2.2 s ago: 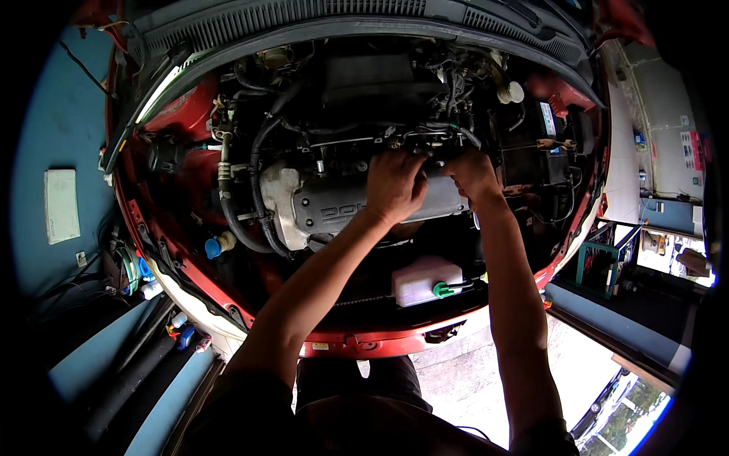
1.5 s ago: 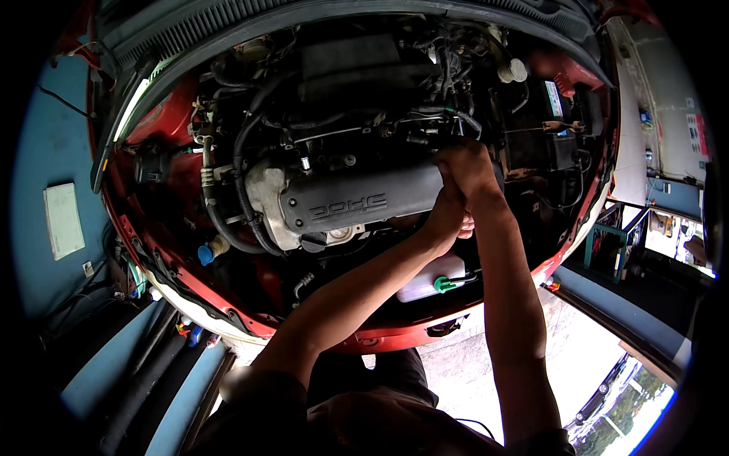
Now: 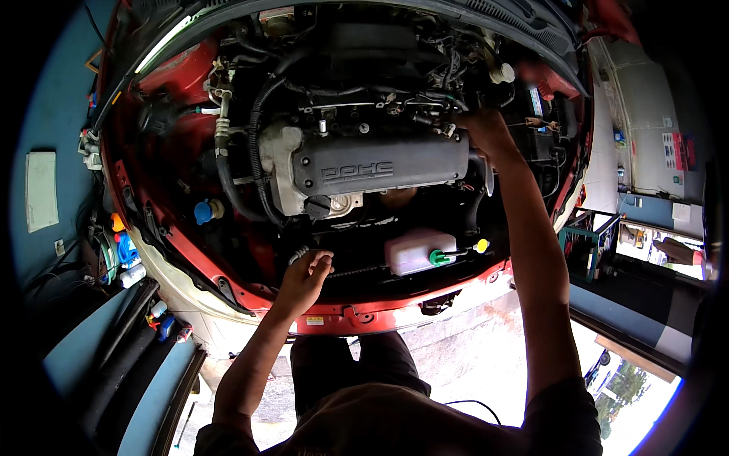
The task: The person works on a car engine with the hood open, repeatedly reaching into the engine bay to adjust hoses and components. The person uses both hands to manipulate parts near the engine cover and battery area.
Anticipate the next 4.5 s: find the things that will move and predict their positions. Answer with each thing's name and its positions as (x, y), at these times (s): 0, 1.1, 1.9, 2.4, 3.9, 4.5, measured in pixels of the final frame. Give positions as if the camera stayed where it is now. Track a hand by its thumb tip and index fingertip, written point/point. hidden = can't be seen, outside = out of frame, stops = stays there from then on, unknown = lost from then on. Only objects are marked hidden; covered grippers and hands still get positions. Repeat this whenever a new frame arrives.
ratchet wrench with long socket extension: (487, 169) (492, 223) (480, 237) (475, 236) (404, 277) (370, 119)
left hand: (327, 257)/(330, 255) (404, 120)/(403, 109) (400, 112)/(398, 99) (410, 116)/(412, 101) (340, 242)/(348, 243) (213, 221)/(194, 199)
right hand: (456, 120)/(460, 125) (497, 231)/(496, 223) (482, 245)/(480, 236) (477, 244)/(475, 234) (409, 289)/(410, 262) (360, 132)/(365, 111)

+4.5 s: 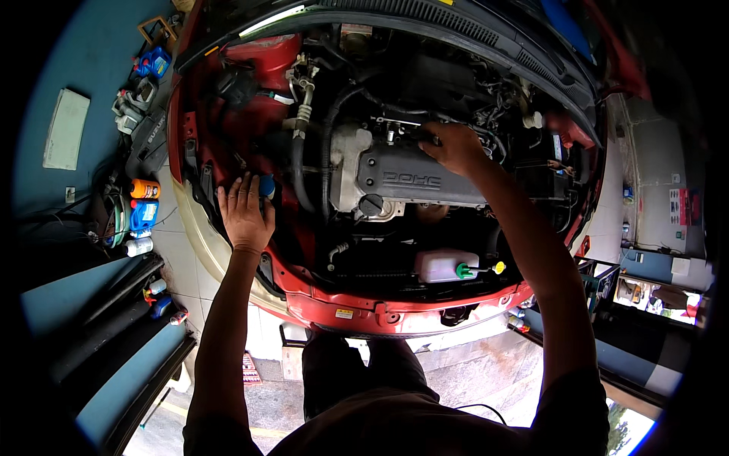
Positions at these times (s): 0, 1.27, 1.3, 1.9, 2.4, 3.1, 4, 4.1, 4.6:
ratchet wrench with long socket extension: (431, 138) (427, 148) (426, 148) (446, 146) (449, 156) (443, 149) (490, 185) (496, 204) (501, 241)
left hand: (267, 198)/(255, 172) (339, 183)/(325, 150) (369, 174)/(354, 142) (433, 123)/(433, 133) (434, 130)/(429, 142) (428, 121)/(427, 128) (367, 133)/(349, 127) (364, 131)/(346, 125) (362, 125)/(341, 123)
right hand: (422, 147)/(426, 131) (421, 156)/(417, 136) (422, 156)/(418, 134) (445, 151)/(461, 153) (439, 163)/(455, 163) (439, 152)/(448, 136) (499, 194)/(494, 186) (505, 214)/(501, 205) (507, 248)/(504, 241)

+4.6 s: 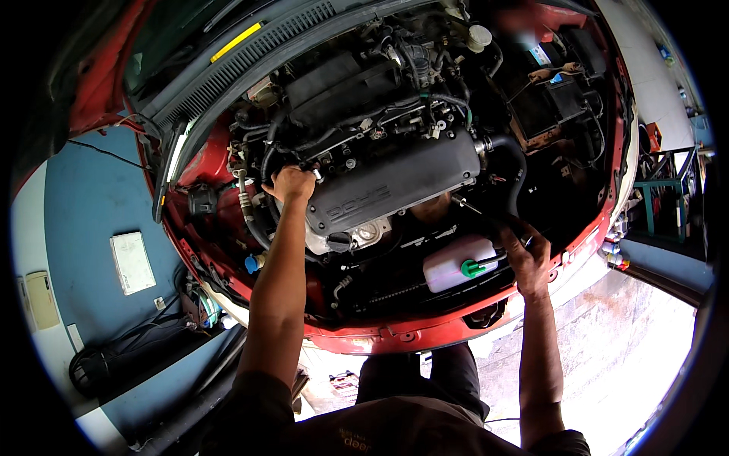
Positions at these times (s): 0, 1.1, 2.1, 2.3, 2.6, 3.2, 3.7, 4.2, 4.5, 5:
ratchet wrench with long socket extension: (497, 222) (512, 250) (518, 255) (520, 256) (518, 256) (516, 255) stops
left hand: (315, 164)/(301, 172) (327, 154)/(338, 148) (332, 150)/(336, 149) (333, 147)/(335, 146) (341, 147)/(349, 143) (374, 136)/(380, 131) (376, 131)/(374, 130) (371, 127)/(371, 128) (369, 125)/(370, 128) (371, 128)/(376, 130)
right hand: (505, 230)/(505, 218) (536, 248)/(520, 258) (543, 253)/(530, 265) (543, 254)/(530, 264) (540, 255)/(528, 265) (537, 255)/(527, 265) (538, 255)/(528, 266) (536, 258)/(522, 263) stops

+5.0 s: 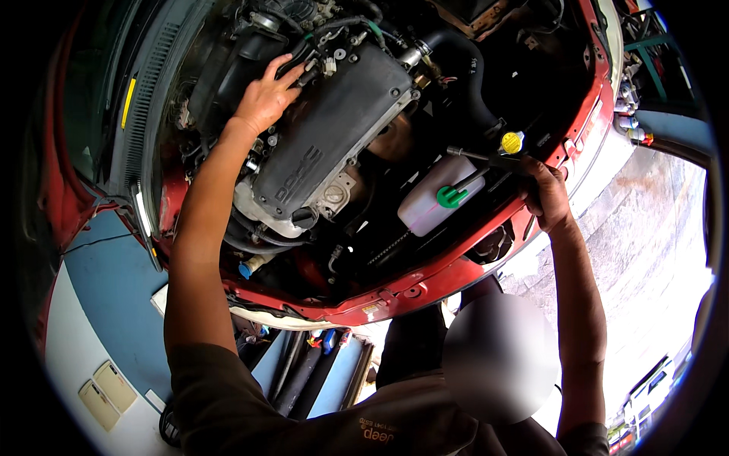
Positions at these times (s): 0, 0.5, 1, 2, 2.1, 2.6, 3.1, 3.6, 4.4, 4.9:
ratchet wrench with long socket extension: (503, 163) (515, 152) (515, 164) (510, 176) (512, 176) (511, 170) (514, 157) (352, 256) (109, 172) (111, 153)
left hand: (289, 93)/(297, 91) (287, 96)/(290, 87) (305, 58)/(309, 54) (330, 58)/(323, 59) (329, 57)/(326, 58) (323, 54)/(321, 59) (294, 203)/(302, 193) (318, 291)/(343, 261) (117, 179)/(108, 168) (111, 162)/(105, 149)
right hand: (532, 156)/(520, 168) (539, 152)/(535, 177) (541, 158)/(531, 176) (534, 168)/(524, 182) (535, 168)/(525, 182) (538, 161)/(532, 182) (540, 154)/(531, 175) (352, 278)/(344, 253) (512, 159)/(522, 145) (521, 169)/(526, 165)

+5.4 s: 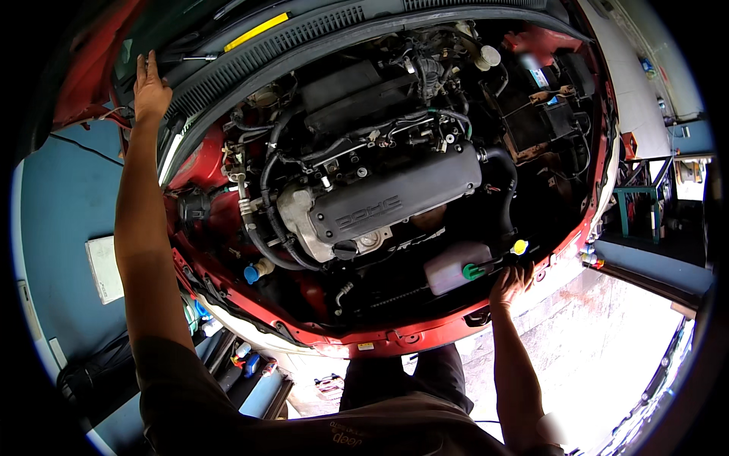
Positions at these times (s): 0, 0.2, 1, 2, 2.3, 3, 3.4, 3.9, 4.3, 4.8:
left hand: (160, 76)/(151, 48) (164, 72)/(148, 43) (418, 140)/(412, 126) (410, 138)/(398, 132) (406, 131)/(398, 124) (411, 128)/(403, 139) (402, 137)/(397, 124) (403, 139)/(397, 126) (406, 139)/(396, 129) (405, 201)/(403, 172)
right hand: (508, 265)/(509, 262) (507, 264)/(507, 261) (503, 266)/(504, 263) (498, 268)/(502, 261) stops

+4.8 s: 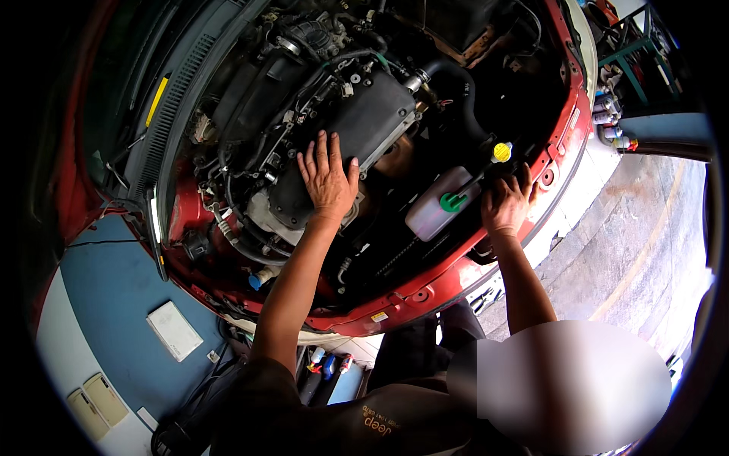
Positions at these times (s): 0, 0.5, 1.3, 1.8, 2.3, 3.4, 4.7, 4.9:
black-handled pliers: hidden (483, 298) (483, 298) (481, 298) (493, 303) (493, 309) hidden hidden
left hand: (353, 158)/(333, 133) (330, 145)/(310, 125) (429, 253)/(418, 221) unknown
right hand: (489, 188)/(493, 179) (585, 219)/(594, 202) (481, 314)/(485, 318) (476, 300)/(485, 302) (483, 309)/(490, 311) (495, 345)/(471, 336) (332, 38)/(290, 45) (336, 37)/(292, 44)

